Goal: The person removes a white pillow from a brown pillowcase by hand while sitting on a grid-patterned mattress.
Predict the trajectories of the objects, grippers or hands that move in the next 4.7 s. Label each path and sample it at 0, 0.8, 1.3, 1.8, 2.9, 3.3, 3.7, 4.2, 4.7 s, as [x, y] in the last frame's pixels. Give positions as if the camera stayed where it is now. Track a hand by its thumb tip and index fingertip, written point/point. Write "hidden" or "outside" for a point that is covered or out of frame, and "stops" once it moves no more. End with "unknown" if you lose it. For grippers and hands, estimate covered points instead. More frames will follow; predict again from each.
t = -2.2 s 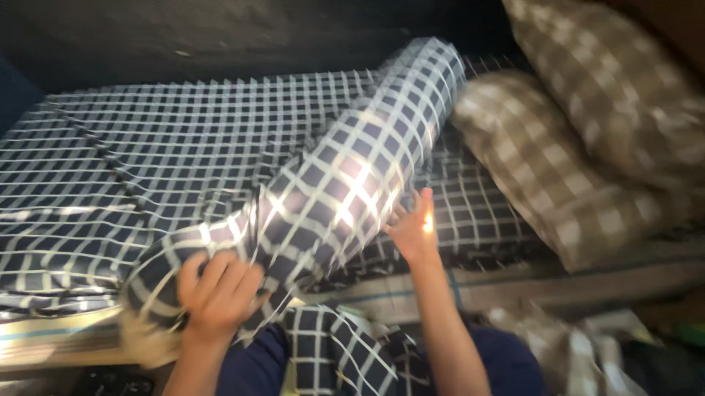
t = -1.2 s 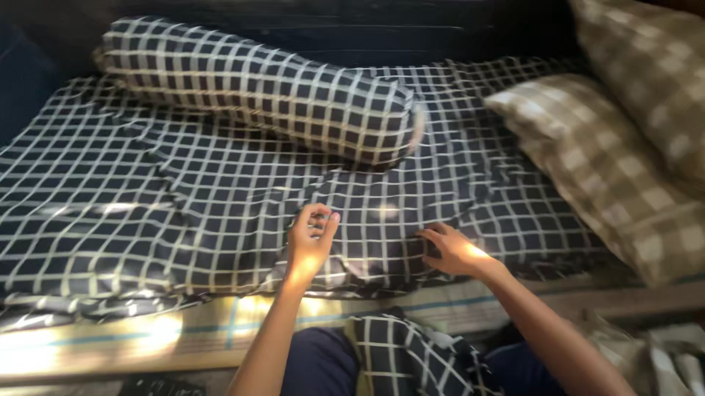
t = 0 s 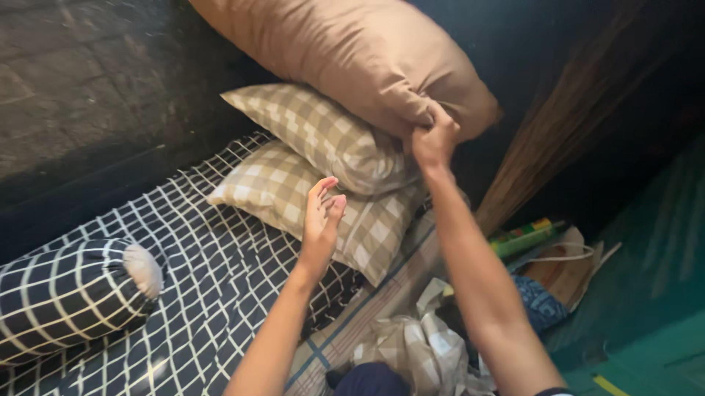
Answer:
brown pillowcase: [352, 49] [347, 92] [341, 95] [315, 105] [225, 195] [171, 241] [63, 318] [38, 378] [28, 223]
white pillow: hidden hidden hidden hidden hidden [170, 78] outside outside outside
left hand: [341, 201]/[331, 177] [336, 177]/[316, 153] [325, 182]/[302, 161] [333, 166]/[267, 147] [206, 267]/[175, 275] [206, 366]/[175, 371] outside outside/[139, 386] [35, 326]/[60, 316]
right hand: [423, 122]/[421, 97] [381, 125]/[402, 115] [365, 126]/[400, 103] [388, 103]/[428, 85] [259, 193]/[292, 194] [235, 269]/[246, 258] [167, 364]/[167, 364] outside [115, 235]/[105, 230]

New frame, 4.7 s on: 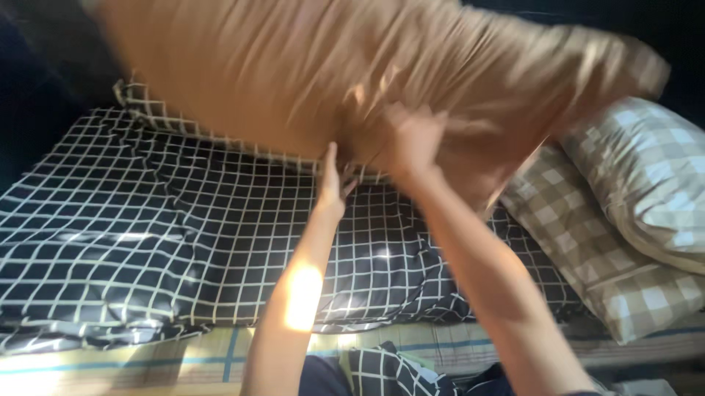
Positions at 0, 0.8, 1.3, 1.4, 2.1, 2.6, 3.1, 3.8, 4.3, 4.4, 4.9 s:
brown pillowcase: [369, 77] [309, 212] [306, 267] [311, 258] [340, 190] [349, 200] [369, 212] [171, 143] [111, 225] [113, 227] [211, 201]
white pillow: [9, 69] outside [35, 317] [47, 315] [155, 244] [159, 271] [165, 126] [284, 233] [331, 274] [318, 261] [394, 219]
left hand: [329, 152]/[330, 155] [272, 174]/[200, 178] [233, 260]/[205, 277] [240, 259]/[201, 283] [289, 241]/[251, 245] [411, 233]/[382, 175] [427, 150]/[409, 149] [118, 213]/[90, 201] [184, 261]/[123, 296] [173, 253]/[112, 270] [265, 242]/[231, 228]
right hand: [409, 118]/[407, 110] [391, 395]/[382, 371] [428, 226]/[449, 233] [430, 204]/[443, 222] [462, 171]/[470, 176] [458, 246]/[468, 246] [472, 264]/[506, 267] [257, 189]/[263, 134] [314, 252]/[306, 252] [299, 239]/[295, 237] [386, 236]/[391, 212]

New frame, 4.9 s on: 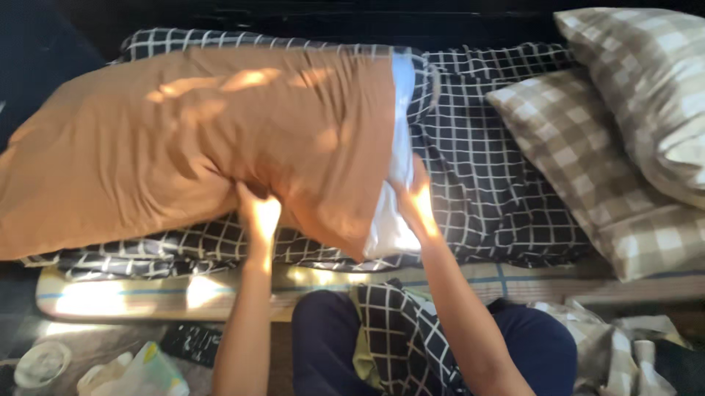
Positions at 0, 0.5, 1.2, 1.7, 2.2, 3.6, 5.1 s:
brown pillowcase: [209, 148] [221, 164] [230, 97] [247, 139] [245, 143] [236, 147] [214, 149]
white pillow: [398, 165] [410, 197] [405, 94] [421, 213] [416, 210] [405, 213] [395, 231]
left hand: [270, 189]/[235, 175] [296, 230]/[291, 225] [299, 139]/[290, 136] [317, 196]/[303, 197] [381, 229]/[379, 206] [305, 230]/[284, 215] [345, 169]/[332, 149]
right hand: [388, 182]/[394, 158] [403, 231]/[402, 220] [392, 119]/[387, 104] [410, 226]/[416, 208] [403, 220]/[422, 208] [429, 258]/[419, 238] [383, 146]/[390, 132]

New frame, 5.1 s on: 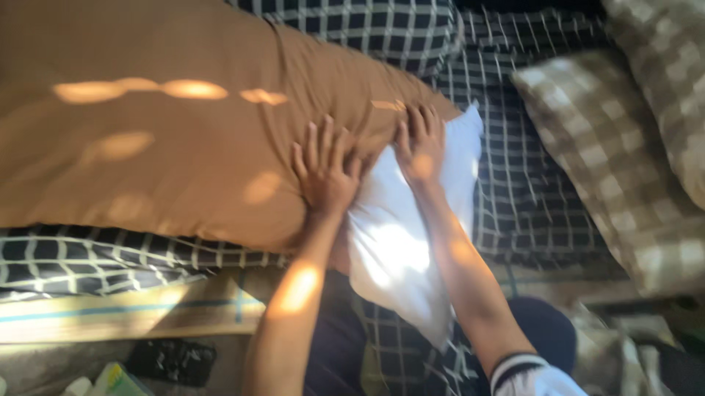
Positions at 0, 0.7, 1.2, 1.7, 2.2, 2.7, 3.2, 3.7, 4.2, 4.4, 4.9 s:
brown pillowcase: [187, 121] [233, 135] [237, 117] [209, 125] [188, 131] [203, 123] [196, 128] [216, 124] [200, 125] [208, 126] [227, 132]
white pillow: [410, 225] [402, 231] [425, 230] [425, 222] [439, 222] [416, 218] [426, 226] [431, 228] [429, 227] [428, 226] [436, 223]
left hand: [357, 152]/[343, 126] [346, 164]/[342, 144] [464, 152]/[462, 114] [392, 91]/[380, 69] [387, 113]/[372, 118] [403, 115]/[388, 117] [374, 106]/[362, 115] [441, 131]/[426, 116] [400, 106]/[383, 120] [421, 113]/[399, 124] [437, 182]/[439, 131]
right hand: [402, 124]/[411, 106] [413, 157]/[424, 151] [418, 180]/[428, 174] [413, 220]/[421, 202] [463, 168]/[493, 142] [449, 158]/[468, 149] [435, 187]/[461, 158] [439, 192]/[465, 169] [440, 191]/[462, 174] [442, 192]/[465, 174] [469, 183]/[473, 165]

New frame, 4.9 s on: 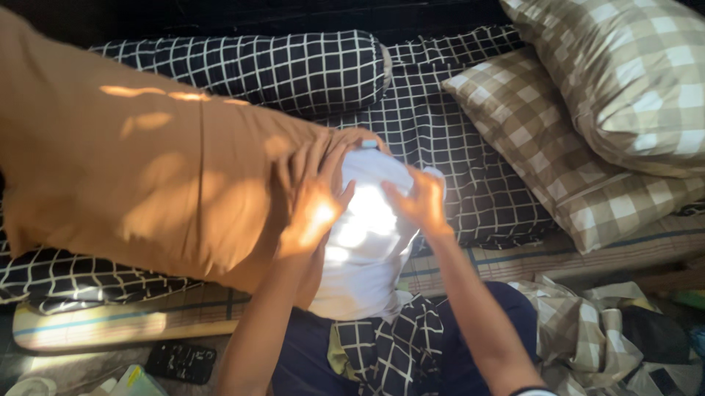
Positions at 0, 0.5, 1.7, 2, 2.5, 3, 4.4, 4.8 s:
brown pillowcase: [160, 171] [139, 161] [165, 164] [164, 164] [163, 163] [153, 165] [218, 164] [196, 187]
white pillow: [366, 225] [345, 218] [363, 174] [350, 185] [360, 181] [360, 200] [425, 174] [383, 169]
left hand: [352, 189]/[339, 147] [258, 146]/[257, 137] [315, 247]/[274, 223] [264, 226]/[216, 231] [290, 239]/[254, 231] [332, 130]/[300, 100] [378, 193]/[359, 154] [291, 162]/[292, 162]
right hand: [384, 186]/[392, 172] [377, 183]/[391, 165] [353, 217]/[341, 187] [363, 212]/[352, 190] [357, 225]/[358, 199] [336, 296]/[340, 267] [391, 215]/[389, 207] [397, 226]/[392, 217]

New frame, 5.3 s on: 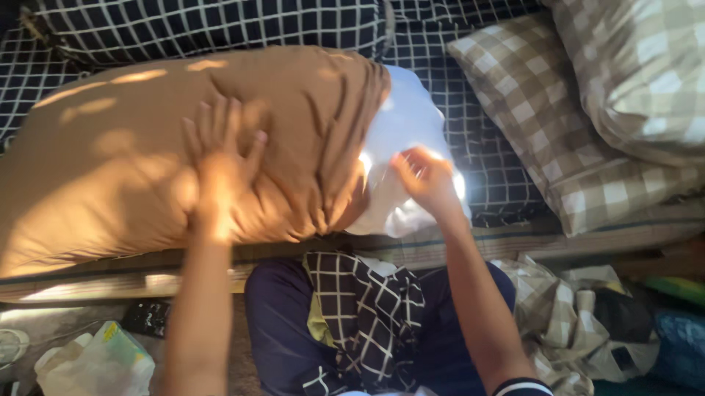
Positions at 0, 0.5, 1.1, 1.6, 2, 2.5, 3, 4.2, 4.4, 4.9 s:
brown pillowcase: [193, 154] [164, 178] [180, 175] [172, 177] [159, 180] [167, 182] [172, 189] [182, 185] [172, 192] [175, 201]
white pillow: [410, 154] [399, 156] [399, 156] [400, 161] [381, 163] [406, 169] [391, 169] [408, 175] [389, 174] [387, 180]
left hand: [266, 134]/[236, 98] [284, 173]/[263, 146] [279, 173]/[260, 146] [356, 209]/[314, 169] [282, 204]/[280, 181] [344, 173]/[299, 137] [289, 119]/[272, 103] [371, 92]/[357, 96] [281, 77]/[272, 80] [227, 197]/[196, 193]
right hand: [395, 160]/[398, 160] [298, 93]/[298, 83] [356, 158]/[348, 128] [362, 187]/[355, 144] [378, 155]/[373, 140] [370, 174]/[374, 175] [385, 210]/[388, 214] [375, 139]/[382, 130] [374, 141]/[385, 134] [364, 123]/[380, 131]

